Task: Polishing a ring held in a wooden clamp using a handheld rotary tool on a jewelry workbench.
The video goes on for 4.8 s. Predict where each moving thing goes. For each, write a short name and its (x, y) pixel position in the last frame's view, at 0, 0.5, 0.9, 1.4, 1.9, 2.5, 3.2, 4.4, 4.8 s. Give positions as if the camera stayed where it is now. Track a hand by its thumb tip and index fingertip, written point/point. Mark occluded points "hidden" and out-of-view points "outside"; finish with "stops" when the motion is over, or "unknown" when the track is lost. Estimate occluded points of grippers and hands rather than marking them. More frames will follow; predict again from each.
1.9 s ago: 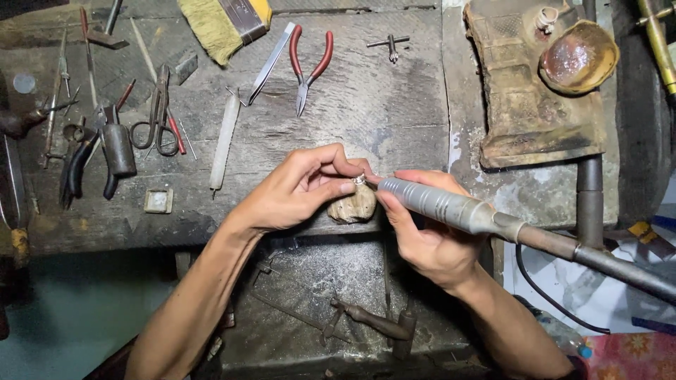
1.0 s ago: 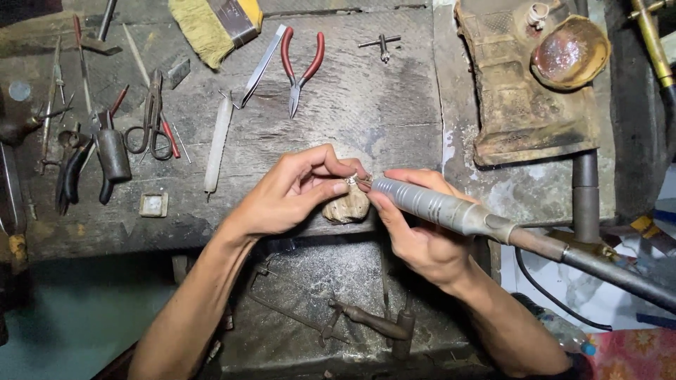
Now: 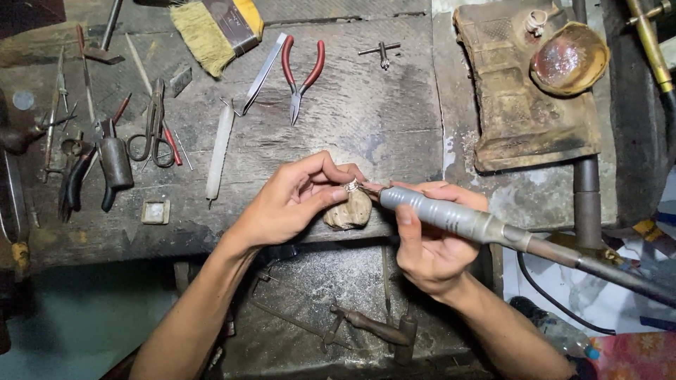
silver ring: (352, 186) (350, 189) (351, 188) (351, 187) (352, 188) (350, 184) (331, 165) (338, 174) (317, 209)
grey rotary tool handpiece: (444, 214) (440, 216) (439, 213) (438, 212) (429, 217) (456, 215) (457, 208) (473, 147) (445, 90)
left hand: (345, 194)/(345, 187) (346, 194)/(350, 188) (348, 195)/(352, 189) (347, 196)/(351, 188) (347, 196)/(351, 189) (342, 192)/(349, 179) (320, 156)/(332, 154) (335, 187)/(335, 149) (309, 216)/(320, 195)
right hand: (400, 206)/(432, 196) (389, 202)/(418, 189) (378, 202)/(400, 190) (377, 201)/(397, 188) (381, 203)/(397, 191) (414, 205)/(432, 186) (415, 200)/(435, 182) (463, 154)/(452, 153) (441, 155)/(455, 104)

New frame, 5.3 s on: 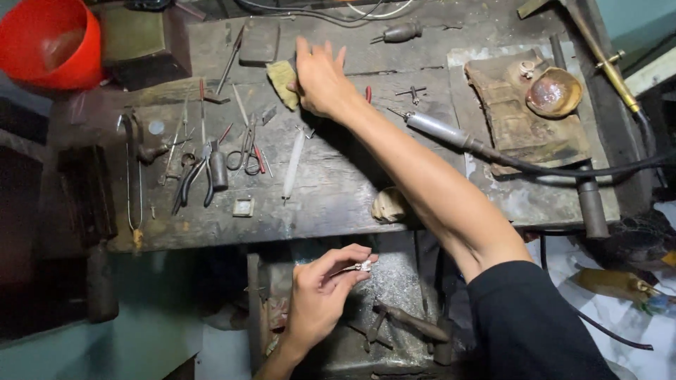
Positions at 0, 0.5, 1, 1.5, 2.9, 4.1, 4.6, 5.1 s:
silver ring: (364, 266) (361, 264) (371, 264) (382, 280) (372, 255) (359, 265) (362, 264) (347, 264)
yellow paintbrush: (287, 81) (410, 208) (410, 257) (389, 149) (431, 241) (389, 264) (403, 269) (380, 135)
left hand: (366, 273)/(366, 259) (367, 269)/(364, 257) (371, 269)/(364, 270) (385, 288)/(380, 287) (372, 265)/(365, 239) (358, 266)/(351, 250) (354, 267)/(352, 249) (346, 267)/(337, 254)
right hand: (291, 74)/(299, 40) (410, 223)/(420, 197) (434, 274)/(434, 252) (422, 171)/(402, 161) (461, 252)/(445, 229) (433, 299)/(425, 262) (446, 288)/(426, 267) (380, 125)/(399, 99)

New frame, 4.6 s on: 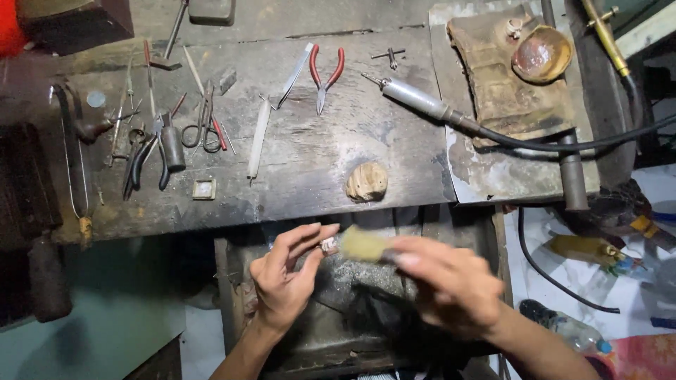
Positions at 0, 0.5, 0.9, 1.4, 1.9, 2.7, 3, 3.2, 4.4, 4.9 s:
silver ring: (330, 245) (313, 247) (313, 241) (329, 235) (342, 239) (378, 152) (378, 156) (375, 157) stops
grey rotary tool handpiece: (416, 100) (416, 100) (416, 100) (415, 101) (438, 94) (527, 197) (483, 130) (458, 125) (455, 146) (452, 146)
yellow paintbrush: (375, 248) (348, 102) (284, 54) stops
left hand: (322, 248)/(318, 230) (313, 249)/(302, 236) (321, 244)/(303, 228) (340, 244)/(323, 227) (346, 244)/(333, 226) (381, 164)/(376, 152) (380, 165)/(373, 159) (371, 168)/(370, 157) stops
right hand: (418, 267)/(396, 247) (343, 88)/(363, 57) (337, 72)/(343, 33) (419, 121)/(430, 95) (428, 109)/(434, 97) (517, 205)/(534, 185) (457, 152)/(493, 134) (430, 151)/(469, 128) (425, 167)/(473, 162) (423, 165)/(470, 161)

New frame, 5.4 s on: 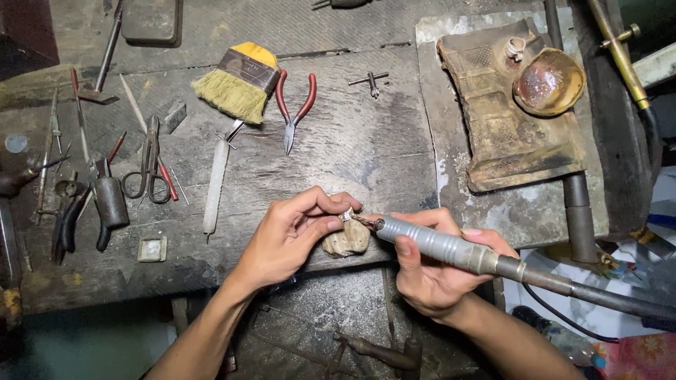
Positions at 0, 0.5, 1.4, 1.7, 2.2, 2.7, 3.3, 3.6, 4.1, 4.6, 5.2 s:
grey rotary tool handpiece: (437, 245) (431, 245) (430, 243) (431, 239) (429, 239) (455, 239) (449, 231) (438, 249) (435, 245) (421, 253) (431, 247)
right hand: (404, 238)/(461, 239) (386, 233)/(453, 236) (377, 236)/(397, 217) (377, 233)/(395, 218) (373, 234)/(388, 215) (407, 230)/(421, 209) (429, 233)/(452, 218) (408, 250)/(436, 230) (400, 246)/(430, 229) (374, 242)/(393, 220) (385, 238)/(403, 221)

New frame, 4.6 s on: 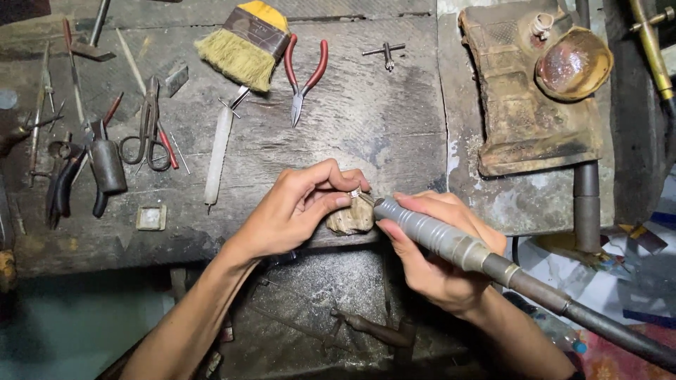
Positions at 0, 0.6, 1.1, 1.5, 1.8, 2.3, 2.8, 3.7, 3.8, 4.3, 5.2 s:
grey rotary tool handpiece: (433, 233) (443, 228) (483, 199) (478, 217) (461, 223) (450, 221) (441, 229) (435, 229) (434, 230) (439, 225) (473, 221)
left hand: (348, 199)/(347, 199) (348, 200)/(345, 200) (348, 196)/(352, 192) (348, 198)/(353, 193) (349, 198)/(353, 193) (349, 200)/(349, 197) (349, 198)/(348, 198) (349, 198)/(348, 199) (348, 197)/(345, 200) (348, 198)/(346, 198) (343, 182)/(353, 172)
right hand: (384, 221)/(405, 199) (395, 217)/(415, 201) (475, 208)/(513, 190) (462, 221)/(505, 216) (438, 219)/(483, 212) (420, 219)/(462, 210) (397, 227)/(421, 207) (388, 226)/(412, 203) (386, 225)/(410, 203) (397, 221)/(421, 200) (450, 215)/(467, 202)

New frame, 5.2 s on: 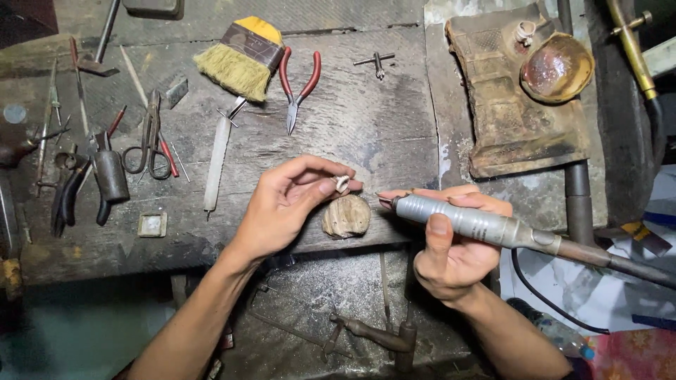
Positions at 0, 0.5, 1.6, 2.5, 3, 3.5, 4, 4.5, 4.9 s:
silver ring: (342, 184) (335, 184) (352, 193) stops
grey rotary tool handpiece: (461, 220) (454, 221) (445, 217) (441, 218) (439, 218) (438, 217) stops
left hand: (335, 185)/(345, 175) (324, 174)/(329, 177) (344, 202)/(351, 190) (345, 201)/(348, 196) stops
right hand: (438, 214)/(455, 202) (435, 214)/(452, 201) (418, 209)/(442, 202) (414, 208)/(439, 205) (404, 207)/(434, 202) (392, 209)/(411, 195) (387, 212)/(404, 201) stops

